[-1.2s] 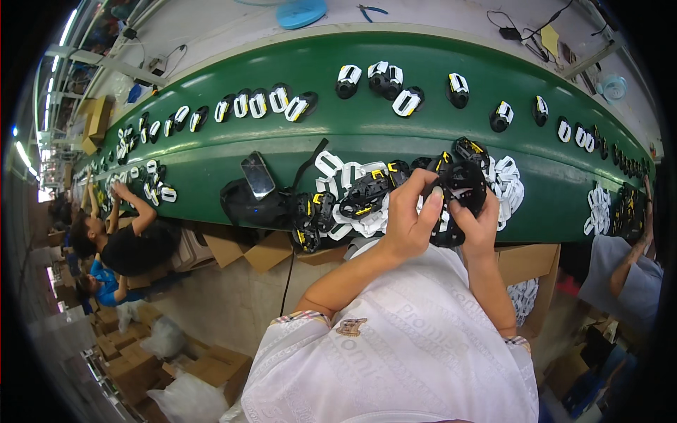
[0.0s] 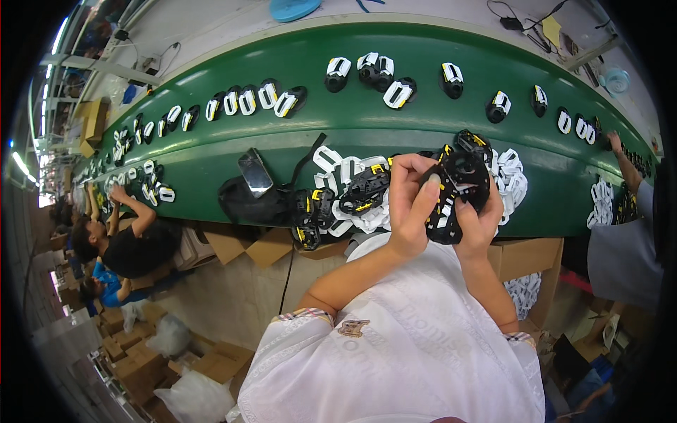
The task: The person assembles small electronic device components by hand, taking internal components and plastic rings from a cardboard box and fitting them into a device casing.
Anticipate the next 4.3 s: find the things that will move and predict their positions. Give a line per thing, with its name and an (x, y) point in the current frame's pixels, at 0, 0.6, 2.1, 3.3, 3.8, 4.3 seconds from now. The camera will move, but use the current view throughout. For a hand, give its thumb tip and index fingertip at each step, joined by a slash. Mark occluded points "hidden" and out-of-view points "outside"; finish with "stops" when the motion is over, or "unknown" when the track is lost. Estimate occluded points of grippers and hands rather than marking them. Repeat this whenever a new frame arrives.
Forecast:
black device casing with white ring: (462, 180) (467, 180) (309, 95) (298, 94) stops
white plastic ring: hidden hidden hidden (512, 171) (507, 154) (491, 179)
left hand: (434, 183)/(429, 167) (445, 187)/(438, 171) (327, 106)/(316, 103) (400, 183)/(399, 174) (413, 189)/(414, 183) (480, 178)/(478, 176)
right hand: (463, 197)/(466, 189) (462, 198)/(463, 176) (419, 358)/(382, 327) (512, 168)/(518, 162) (501, 153)/(512, 143) (494, 180)/(497, 168)

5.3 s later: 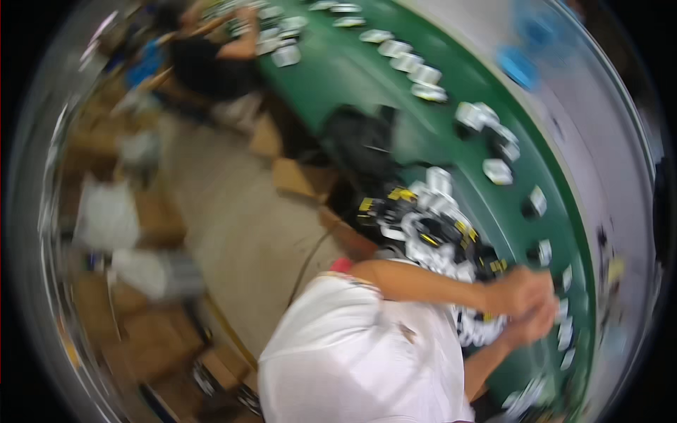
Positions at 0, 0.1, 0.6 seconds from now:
white plastic ring: (534, 287) (535, 282) (530, 302)
left hand: (545, 295)/(538, 292) (537, 275)/(531, 279) (534, 295)/(529, 297)
right hand: (543, 303)/(537, 300) (545, 288)/(533, 289) (541, 306)/(525, 309)

